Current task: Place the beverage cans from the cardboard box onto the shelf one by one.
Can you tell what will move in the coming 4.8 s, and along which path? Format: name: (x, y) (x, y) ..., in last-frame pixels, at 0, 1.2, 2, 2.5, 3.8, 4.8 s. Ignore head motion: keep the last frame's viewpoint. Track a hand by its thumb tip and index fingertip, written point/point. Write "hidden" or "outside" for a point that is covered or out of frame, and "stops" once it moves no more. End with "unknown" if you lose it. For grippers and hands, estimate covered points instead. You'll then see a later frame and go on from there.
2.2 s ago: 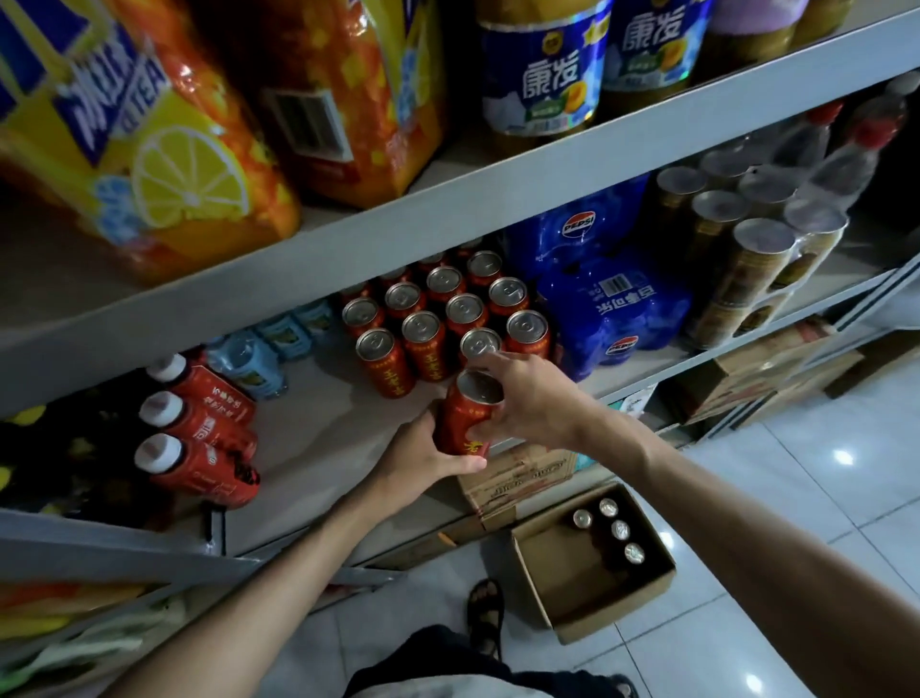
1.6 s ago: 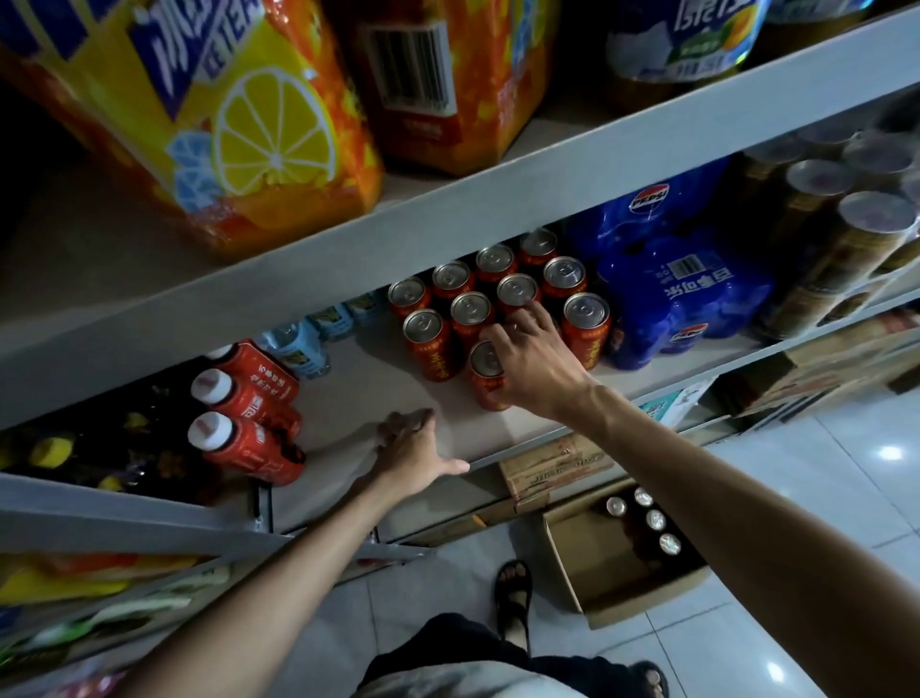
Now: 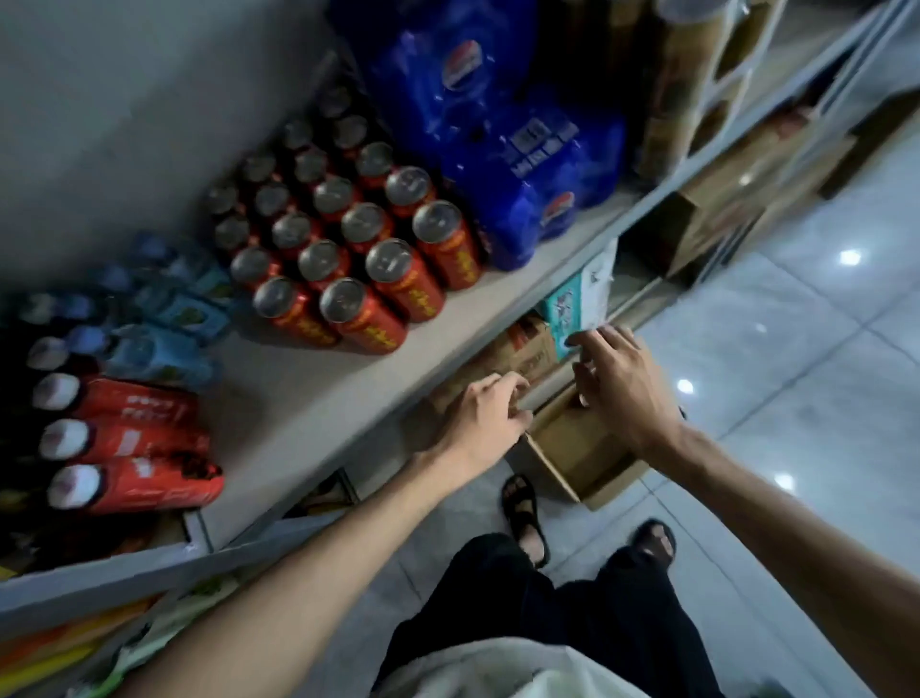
red drink can with yellow lettering: hidden (588, 406) (676, 372) (471, 352) (318, 358) (323, 350)
left hand: (527, 413)/(526, 391) (528, 445)/(514, 437) (664, 426)/(662, 391) (499, 424)/(462, 349) (373, 415)/(304, 371) (348, 409)/(322, 393)
right hand: (579, 369)/(573, 344) (586, 412)/(593, 398) (710, 371)/(681, 330) (456, 380)/(458, 296) (327, 374)/(302, 318) (355, 358)/(322, 306)

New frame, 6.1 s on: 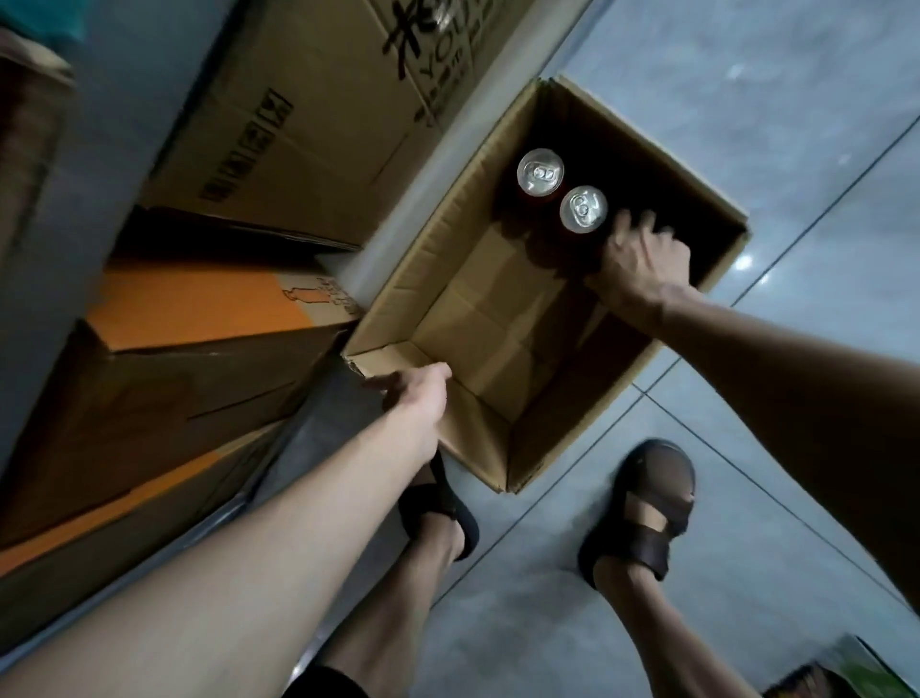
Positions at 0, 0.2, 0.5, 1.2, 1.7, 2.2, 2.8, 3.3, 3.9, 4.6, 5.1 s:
left hand: (447, 370)/(411, 381) (442, 379)/(406, 385) (470, 408)/(395, 329) unknown
right hand: (602, 261)/(628, 218) (608, 257)/(633, 222) (570, 329)/(624, 281) unknown

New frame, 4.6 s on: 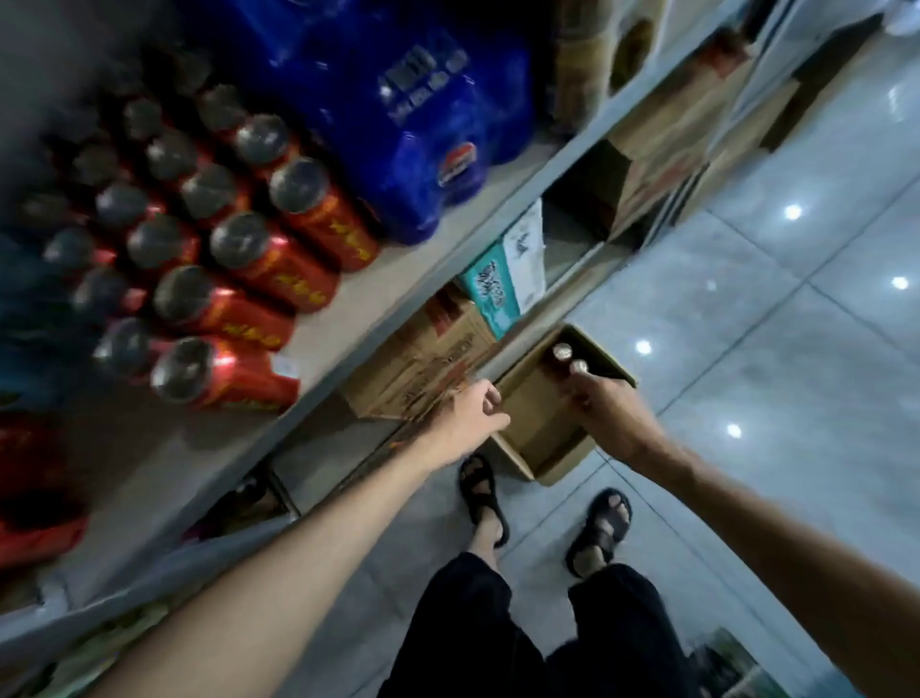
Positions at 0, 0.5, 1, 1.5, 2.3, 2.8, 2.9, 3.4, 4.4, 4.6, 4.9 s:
red drink can with yellow lettering: (578, 368) (578, 368) (573, 376) (587, 391) (475, 339) (269, 318) (268, 318) (288, 323) stops
left hand: (513, 416)/(504, 403) (524, 404)/(513, 375) (520, 408)/(516, 381) (585, 417)/(571, 378) (505, 414)/(461, 330) (258, 449)/(192, 429) (266, 437)/(166, 417) (280, 403)/(189, 401) (274, 427)/(203, 416) (315, 457)/(296, 430) (492, 441)/(489, 422)
right hand: (582, 403)/(572, 397) (581, 394)/(595, 380) (566, 383)/(583, 369) (593, 374)/(596, 384) (466, 339)/(473, 259) (273, 365)/(227, 253) (276, 361)/(219, 253) (300, 360)/(243, 263) (310, 362)/(287, 261) (417, 336)/(415, 291) (569, 383)/(564, 374)

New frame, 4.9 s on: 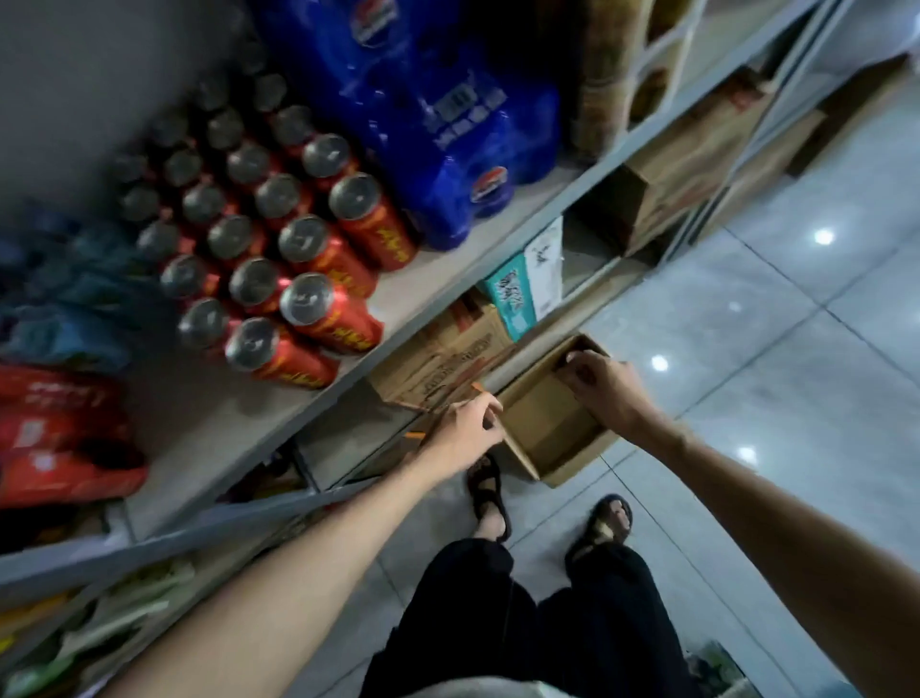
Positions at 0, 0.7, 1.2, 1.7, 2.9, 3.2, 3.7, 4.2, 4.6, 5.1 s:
red drink can with yellow lettering: (573, 363) (573, 363) (569, 374) (582, 386) (398, 329) (354, 277) (364, 278) (367, 268) stops
left hand: (501, 431)/(500, 415) (534, 403)/(527, 371) (530, 411)/(532, 382) (582, 414)/(569, 380) (343, 412)/(295, 391) (325, 379)/(224, 367) (323, 370)/(268, 380) (347, 331)/(282, 371) stops
right hand: (575, 384)/(571, 375) (578, 387)/(589, 368) (562, 375)/(578, 368) (590, 364)/(589, 380) (389, 330)/(384, 252) (364, 299)/(331, 218) (383, 299)/(343, 204) (378, 306)/(392, 242) stops

